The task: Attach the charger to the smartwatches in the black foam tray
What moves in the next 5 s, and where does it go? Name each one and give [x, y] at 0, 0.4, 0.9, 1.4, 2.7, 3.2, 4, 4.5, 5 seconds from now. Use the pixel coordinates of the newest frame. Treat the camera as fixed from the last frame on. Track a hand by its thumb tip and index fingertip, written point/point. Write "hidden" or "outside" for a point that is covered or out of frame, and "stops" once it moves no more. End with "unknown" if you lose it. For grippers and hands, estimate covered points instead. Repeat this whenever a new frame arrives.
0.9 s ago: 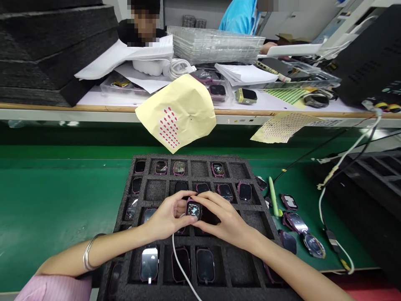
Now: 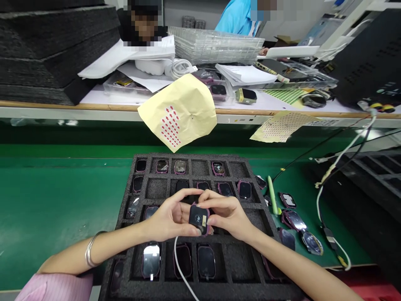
black watch charger with white cable: [178, 264] [179, 258] [175, 270] [176, 263] hidden hidden [182, 198] [171, 209] [179, 200]
purple smartwatch: [199, 219] [198, 210] [198, 227] [194, 211] hidden hidden hidden [196, 165] [196, 165]
purple smartwatch: [180, 167] [180, 167] [180, 167] [180, 167] [180, 167] [182, 174] [188, 177] [179, 197] [182, 195]
left hand: [201, 232]/[203, 191] [203, 221]/[197, 188] [197, 249]/[199, 202] [199, 229]/[194, 191] unknown
right hand: [209, 219]/[198, 205] [199, 220]/[194, 197] [211, 239]/[198, 213] [194, 229]/[190, 202] [173, 175]/[177, 169] [179, 177]/[181, 169] [184, 186]/[183, 166] [187, 203]/[175, 188] [190, 203]/[182, 186]

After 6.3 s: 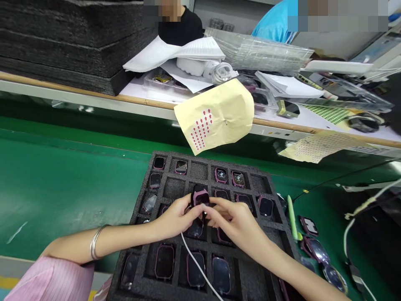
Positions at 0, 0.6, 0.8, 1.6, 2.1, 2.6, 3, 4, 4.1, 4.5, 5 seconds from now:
black watch charger with white cable: [195, 201] [195, 207] [197, 206] [188, 213] [189, 215] [198, 202] [199, 205] [193, 201] [195, 204] [188, 210] [185, 213]
purple smartwatch: [201, 200] [205, 206] [206, 205] [199, 208] [199, 211] [212, 193] [199, 168] stops
purple smartwatch: [181, 166] [181, 166] [181, 166] [181, 166] [181, 166] [181, 166] [181, 166] [202, 201] [206, 201] [198, 207] [197, 209]
left hand: [206, 205]/[206, 206] [209, 228]/[207, 214] [203, 229]/[205, 217] [210, 216]/[205, 215] [210, 219]/[202, 220] [214, 234]/[207, 210] [205, 223]/[201, 211] [209, 218]/[206, 213] [211, 229]/[206, 214] [207, 214]/[204, 213] [204, 212]/[203, 215]
right hand: [205, 207]/[203, 205] [211, 216]/[205, 197] [211, 214]/[205, 196] [202, 214]/[196, 198] [200, 222]/[198, 200] [208, 195]/[208, 180] [188, 169]/[187, 160] [208, 210]/[200, 190] [209, 212]/[202, 192] [202, 214]/[194, 198] [199, 217]/[193, 197]

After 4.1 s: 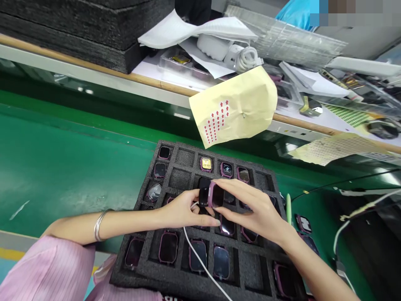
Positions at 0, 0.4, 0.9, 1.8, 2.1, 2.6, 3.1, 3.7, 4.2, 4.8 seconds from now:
black watch charger with white cable: [203, 196] [195, 202] [193, 204] [194, 203] [193, 208] [196, 201] [194, 206] [193, 210] [195, 215] [196, 222]
purple smartwatch: [215, 195] [205, 200] [204, 201] [207, 197] [205, 201] [204, 194] [206, 204] [204, 203] [208, 208] [209, 217]
left hand: [220, 223]/[213, 207] [215, 207]/[211, 206] [214, 206]/[210, 208] [215, 210]/[209, 209] [214, 210]/[209, 210] [208, 190]/[206, 209] [212, 205]/[211, 207] [209, 205]/[206, 207] [212, 210]/[211, 215] [212, 220]/[212, 220]
right hand: [218, 206]/[213, 185] [210, 207]/[202, 191] [206, 209]/[203, 191] [208, 207]/[208, 187] [208, 209]/[205, 190] [205, 204]/[202, 185] [211, 218]/[205, 191] [204, 213]/[204, 189] [219, 217]/[208, 195] [219, 234]/[209, 200]

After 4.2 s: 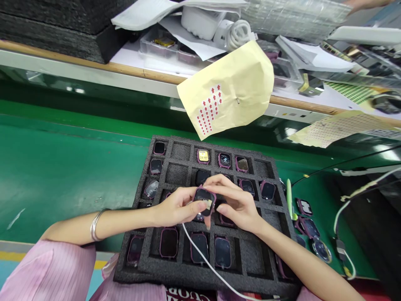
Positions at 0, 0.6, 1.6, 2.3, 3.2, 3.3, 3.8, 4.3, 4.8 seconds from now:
black watch charger with white cable: [192, 209] [191, 213] [193, 201] [192, 204] [192, 205] [192, 205] [194, 212] [195, 207] [202, 193]
purple smartwatch: [204, 201] [205, 211] [202, 197] [205, 199] [206, 202] [206, 202] [207, 209] [207, 204] [217, 191]
left hand: [209, 203]/[209, 208] [209, 213]/[210, 213] [208, 199]/[207, 198] [211, 207]/[213, 199] [213, 210]/[210, 208] [213, 211]/[211, 207] [210, 222]/[210, 221] [212, 214]/[212, 205] [216, 216]/[210, 202]
right hand: [216, 210]/[204, 189] [217, 227]/[204, 194] [201, 207]/[200, 183] [208, 205]/[207, 182] [207, 208]/[206, 186] [207, 208]/[206, 186] [219, 215]/[208, 198] [206, 215]/[203, 188] [211, 202]/[211, 178]

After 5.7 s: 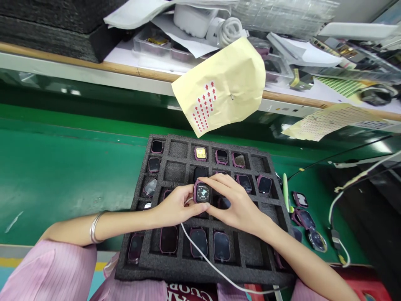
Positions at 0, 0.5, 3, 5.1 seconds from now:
black watch charger with white cable: [192, 198] [191, 200] [322, 214] hidden
purple smartwatch: [202, 192] [200, 196] [186, 152] [186, 152]
right hand: [203, 201]/[198, 181] [202, 200]/[197, 182] [307, 232]/[312, 222] unknown

